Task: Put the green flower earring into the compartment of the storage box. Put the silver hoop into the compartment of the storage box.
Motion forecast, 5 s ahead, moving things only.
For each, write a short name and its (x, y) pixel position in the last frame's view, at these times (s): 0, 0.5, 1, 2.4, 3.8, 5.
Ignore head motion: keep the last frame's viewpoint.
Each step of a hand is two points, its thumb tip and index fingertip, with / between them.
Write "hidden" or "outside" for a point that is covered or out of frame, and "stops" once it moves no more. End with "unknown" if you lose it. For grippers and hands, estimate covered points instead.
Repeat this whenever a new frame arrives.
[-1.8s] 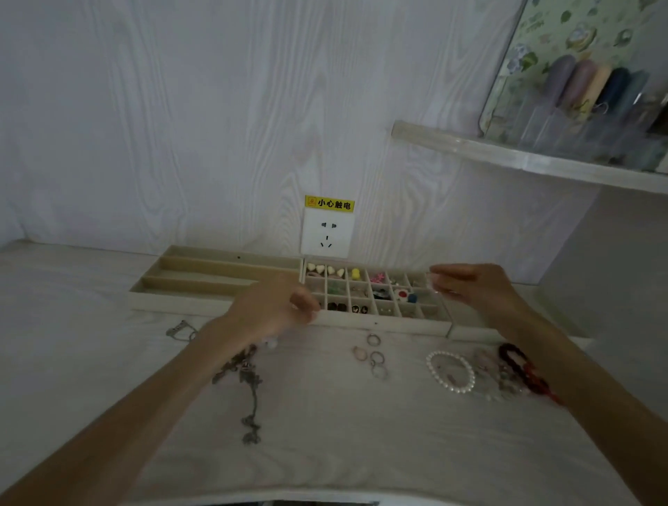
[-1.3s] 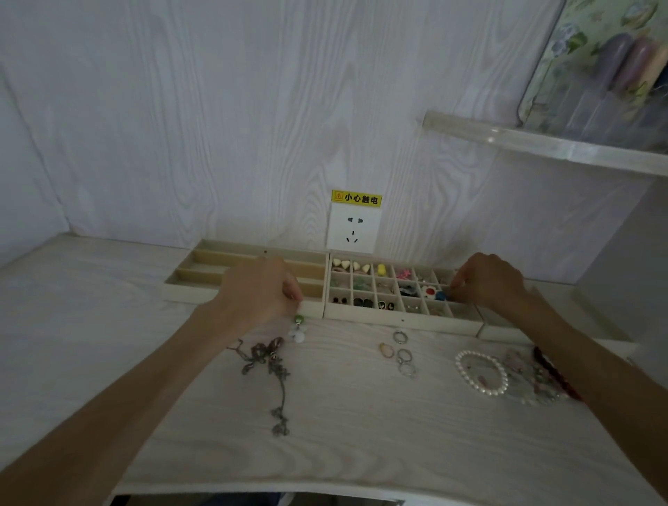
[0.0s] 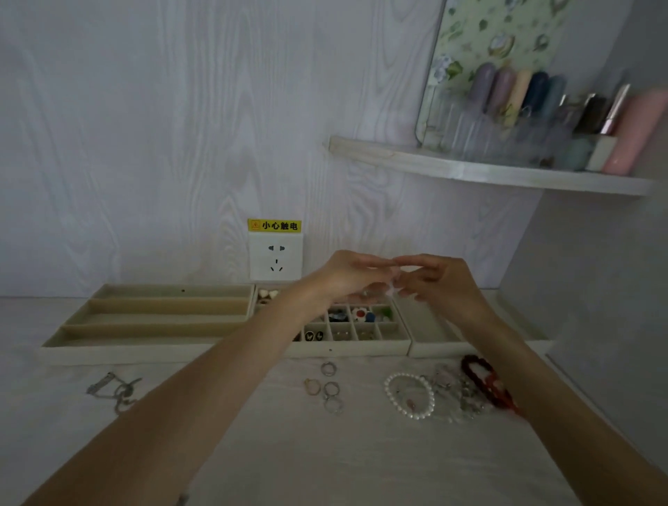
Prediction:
green flower earring: (392, 286) (386, 318) (388, 311) stops
left hand: (401, 271)/(400, 270) (394, 312)/(395, 307) (388, 313)/(385, 303) (366, 295)/(381, 304) (305, 363)/(318, 360) (292, 368)/(309, 364)
right hand: (393, 279)/(392, 262) (410, 293)/(401, 287) (408, 295)/(397, 289) (413, 297)/(383, 299) (339, 382)/(326, 370) (388, 337)/(395, 327)

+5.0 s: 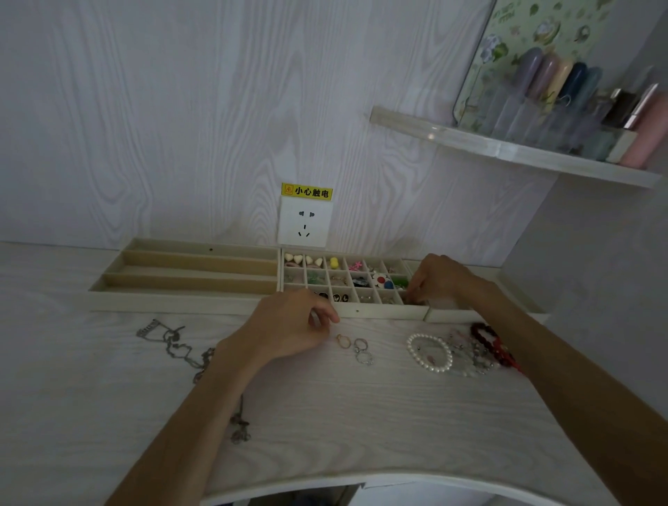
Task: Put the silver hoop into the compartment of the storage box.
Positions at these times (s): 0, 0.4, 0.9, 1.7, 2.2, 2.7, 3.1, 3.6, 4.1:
rose gold hoop: (343, 341) (343, 341) (347, 337) (375, 267) (372, 271) hidden hidden hidden hidden
dark silver hoop: (360, 344) (360, 344) (361, 342) (432, 302) hidden hidden hidden hidden hidden
left hand: (325, 325)/(340, 322) (341, 334)/(342, 327) (352, 331)/(351, 328) (379, 262)/(377, 267) (374, 260)/(373, 265) (405, 268)/(405, 273) (416, 289)/(413, 294) (373, 270)/(378, 280) (341, 269)/(353, 281)
right hand: (405, 304)/(410, 296) (382, 321)/(376, 316) (358, 335)/(349, 328) (437, 277)/(433, 282) (412, 285)/(409, 296) (480, 292)/(480, 288) (523, 283)/(526, 302) (395, 331)/(387, 324) (374, 346)/(367, 354)

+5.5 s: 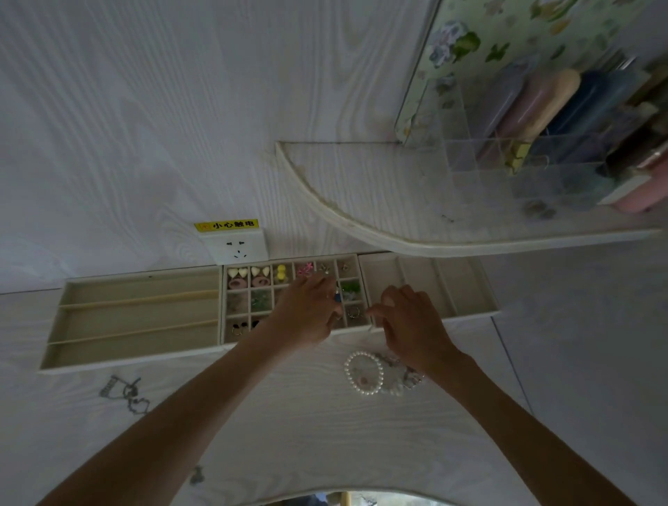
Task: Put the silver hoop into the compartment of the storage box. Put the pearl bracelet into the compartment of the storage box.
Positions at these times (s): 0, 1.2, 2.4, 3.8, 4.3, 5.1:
white pearl bracelet: (364, 372) (364, 372) (365, 375) (383, 279) (385, 271) (383, 273)
left hand: (342, 310)/(347, 304) (351, 303)/(355, 308) (356, 354)/(347, 351) (371, 295)/(383, 283) (377, 293)/(382, 271) (378, 289)/(370, 268)
right hand: (392, 330)/(369, 316) (408, 335)/(374, 315) (365, 369)/(370, 367) (423, 302)/(402, 287) (419, 317)/(399, 276) (418, 304)/(403, 284)

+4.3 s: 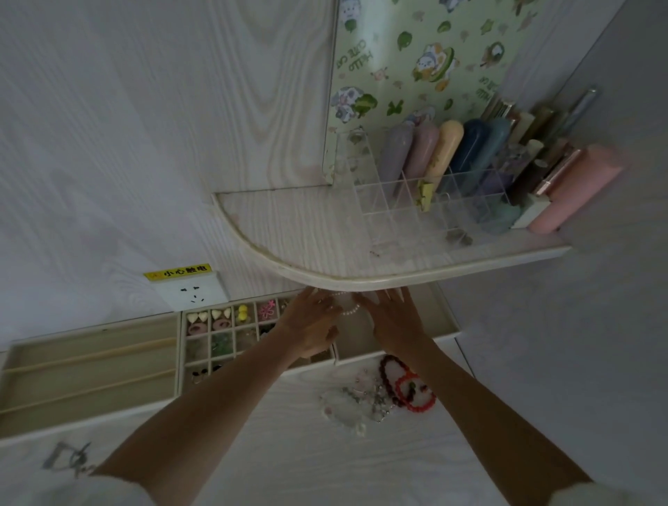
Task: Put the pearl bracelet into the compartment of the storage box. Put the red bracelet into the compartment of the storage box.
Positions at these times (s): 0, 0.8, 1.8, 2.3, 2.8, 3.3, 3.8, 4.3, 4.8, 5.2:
pale translucent bracelet: (342, 411) (342, 411) (336, 428) (345, 383) (354, 344) (356, 340) stops
left hand: (338, 326)/(343, 303) (338, 321)/(331, 301) (330, 427)/(343, 412) (345, 359)/(349, 355) (341, 322)/(346, 323) (341, 349)/(346, 337) (341, 345)/(344, 327) (344, 350)/(353, 332) (337, 362)/(346, 356) (370, 379)/(399, 370)
right hand: (384, 345)/(361, 306) (382, 332)/(366, 313) (344, 436)/(349, 435) (369, 375)/(366, 381) (364, 328)/(363, 332) (395, 350)/(368, 336) (395, 351)/(372, 327) (405, 371)/(376, 341) (409, 354)/(400, 339) (393, 407)/(408, 393)

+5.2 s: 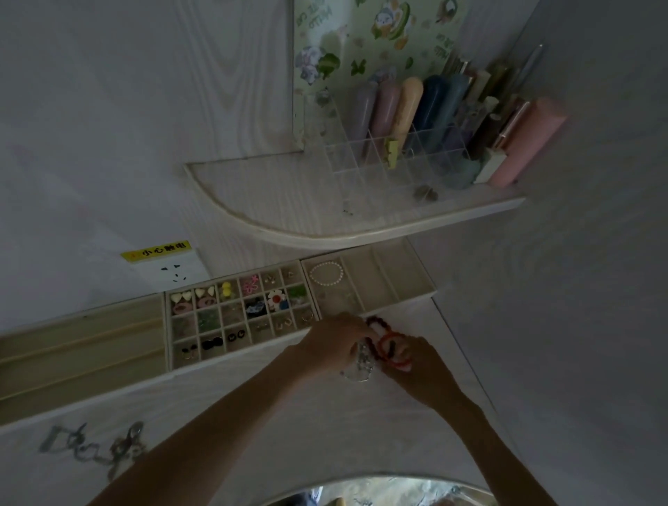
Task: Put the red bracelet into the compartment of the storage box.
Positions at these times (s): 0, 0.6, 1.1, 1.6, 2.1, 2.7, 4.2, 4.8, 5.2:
red bracelet: (394, 349) (396, 329) (365, 270) (363, 269) (364, 267) stops
dark maroon bead bracelet: (378, 336) (378, 336) (378, 336) (378, 336) (378, 336) (378, 336) (378, 336) (385, 328) (381, 282)
left hand: (354, 338)/(381, 329) (393, 317)/(393, 312) (353, 273)/(353, 273) (346, 273)/(364, 259) (352, 281)/(361, 265) (351, 279)/(350, 270) (360, 298)/(367, 293) (381, 325)/(378, 299) (370, 278)/(368, 273)
right hand: (377, 362)/(391, 349) (404, 321)/(403, 317) (379, 258)/(375, 260) (381, 264)/(377, 254) (374, 276)/(374, 261) (365, 285)/(366, 267) (400, 319)/(397, 314) (390, 314)/(391, 313) (396, 280)/(394, 276)

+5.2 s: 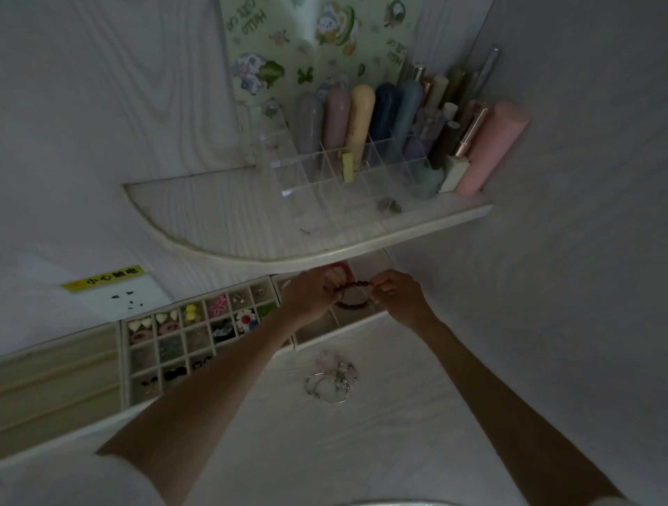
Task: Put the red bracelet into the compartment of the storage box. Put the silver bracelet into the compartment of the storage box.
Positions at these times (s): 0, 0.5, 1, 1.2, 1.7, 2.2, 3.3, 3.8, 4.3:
dark maroon bead bracelet: (355, 295) (352, 305) stops
left hand: (344, 292)/(342, 286) (340, 293)/(341, 285) (342, 290)/(341, 287) (331, 282)/(343, 279) (340, 286)/(338, 282) (331, 298)/(348, 289) (331, 306)/(334, 286) (333, 297)/(339, 273) (326, 291)/(329, 268)
right hand: (371, 292)/(369, 288) (366, 294)/(369, 298) (351, 286)/(354, 283) (347, 289)/(342, 285) (345, 295)/(348, 294) (396, 297)/(374, 290) (377, 312)/(352, 288) (372, 290)/(353, 271) (371, 291)/(351, 259)

